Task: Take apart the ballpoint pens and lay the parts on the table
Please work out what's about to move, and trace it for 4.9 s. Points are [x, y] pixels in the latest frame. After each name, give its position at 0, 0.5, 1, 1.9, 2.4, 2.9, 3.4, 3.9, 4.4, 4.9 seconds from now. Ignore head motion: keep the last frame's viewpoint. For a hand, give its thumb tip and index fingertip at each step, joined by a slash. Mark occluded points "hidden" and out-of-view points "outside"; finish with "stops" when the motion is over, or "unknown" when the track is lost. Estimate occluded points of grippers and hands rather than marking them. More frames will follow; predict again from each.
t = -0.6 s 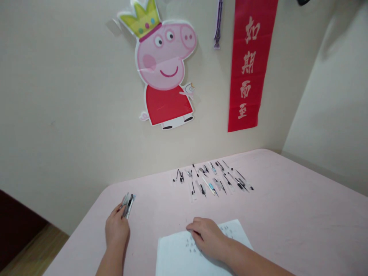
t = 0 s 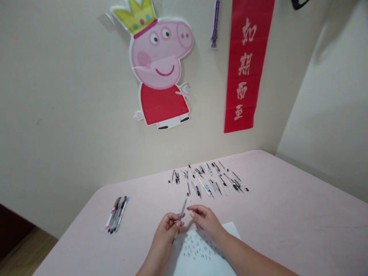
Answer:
gray translucent pen (barrel): [182, 211] [187, 223] [187, 222] [185, 220] [185, 221] [185, 220] [186, 220] [186, 218] [189, 215] [190, 214]
black ink refill: hidden hidden hidden hidden hidden hidden hidden hidden [179, 219] [171, 218]
left hand: [182, 222]/[178, 221] [191, 230]/[186, 227] [187, 225]/[186, 232] [177, 226]/[181, 222] [177, 226]/[180, 222] [176, 226]/[179, 222] [177, 225]/[180, 223] [176, 225]/[179, 223] [172, 224]/[177, 220] [160, 222]/[167, 219]
right hand: [188, 214]/[186, 211] [189, 213]/[188, 215] [189, 214]/[186, 214] [189, 216]/[191, 223] [190, 214]/[192, 225] [189, 218]/[189, 219] [190, 221]/[188, 217] [191, 221]/[189, 219] [194, 217]/[191, 213] [195, 216]/[193, 215]

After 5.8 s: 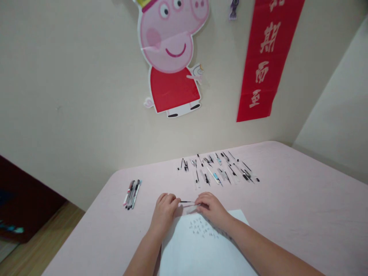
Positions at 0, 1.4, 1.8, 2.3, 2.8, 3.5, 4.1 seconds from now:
left hand: [176, 205]/[181, 202] [166, 205]/[170, 206] [162, 206]/[167, 208] [167, 204]/[171, 200] [167, 200]/[172, 200] [171, 211]/[174, 208] [171, 208]/[178, 204]
right hand: [198, 207]/[194, 207] [200, 206]/[196, 205] [200, 206]/[196, 205] [200, 206]/[196, 205] [199, 206]/[196, 206] [200, 208]/[196, 207] [205, 201]/[204, 202]

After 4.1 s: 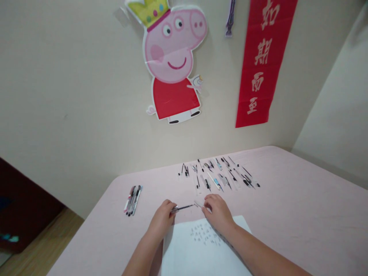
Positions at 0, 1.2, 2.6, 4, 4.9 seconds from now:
black ink refill: [184, 207] [185, 206] [187, 208] [187, 188] [188, 194]
pen grip section with black end: [174, 210] [172, 202] [183, 208] hidden [182, 192]
left hand: [172, 214]/[179, 210] [170, 207]/[173, 197] [180, 216]/[186, 205] unknown
right hand: [206, 207]/[205, 208] [189, 205]/[189, 206] [190, 209]/[186, 205] [191, 188]/[190, 188] [192, 183]/[191, 184]

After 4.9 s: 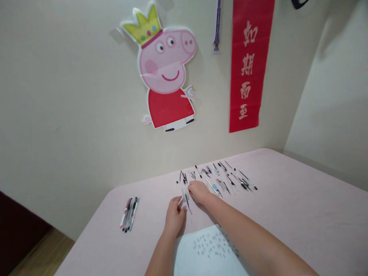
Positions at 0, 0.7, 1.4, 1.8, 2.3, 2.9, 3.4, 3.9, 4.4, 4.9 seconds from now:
left hand: [183, 208]/[183, 197] [188, 214]/[183, 194] [182, 205]/[180, 195] [178, 204]/[178, 195] [183, 208]/[183, 195] [190, 214]/[185, 194] [191, 210]/[186, 192] [182, 212]/[185, 204] [187, 222]/[190, 224] [188, 221]/[191, 226]
right hand: [191, 190]/[190, 192] [184, 201]/[184, 203] [193, 197]/[193, 194] [187, 232]/[187, 232] [194, 229]/[190, 229] [196, 204]/[193, 196] [196, 201]/[193, 196] [195, 213]/[193, 214] [195, 223]/[194, 226] [196, 223]/[196, 226]

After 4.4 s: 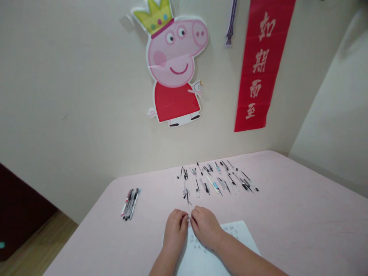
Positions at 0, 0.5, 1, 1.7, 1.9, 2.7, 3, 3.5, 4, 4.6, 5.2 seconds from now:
white pen with light blue end: [135, 204] [135, 204] [135, 204] [135, 204] [135, 204] [135, 204] [137, 194] [145, 195] [180, 196] [173, 213] [173, 214]
left hand: [186, 215]/[189, 218] [187, 214]/[189, 220] [187, 215]/[190, 221] [187, 217]/[190, 221] [186, 217]/[190, 221] [144, 200]/[147, 198] [133, 199]/[136, 200] [140, 200]/[142, 199] [172, 208]/[176, 206] [183, 215]/[185, 214] [184, 216]/[187, 217]
right hand: [193, 217]/[192, 220] [194, 217]/[194, 220] [195, 218]/[194, 221] [195, 219]/[194, 221] [195, 219]/[194, 221] [195, 219]/[194, 222] [195, 219]/[194, 222] [195, 219]/[193, 222] [193, 208]/[189, 202] [187, 209]/[187, 210] [188, 211]/[187, 212]

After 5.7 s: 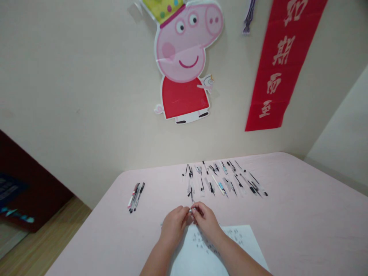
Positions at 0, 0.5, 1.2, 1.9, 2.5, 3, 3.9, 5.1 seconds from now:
left hand: [186, 216]/[190, 217] [187, 215]/[191, 216] [185, 211]/[186, 211] [184, 212]/[186, 212] [184, 216]/[191, 214] [187, 216]/[192, 217] [187, 215]/[190, 216] [187, 215]/[190, 213]
right hand: [191, 210]/[190, 211] [192, 211]/[190, 211] [194, 207]/[194, 207] [196, 216]/[192, 210] [191, 216]/[189, 214] [192, 213]/[190, 217] stops

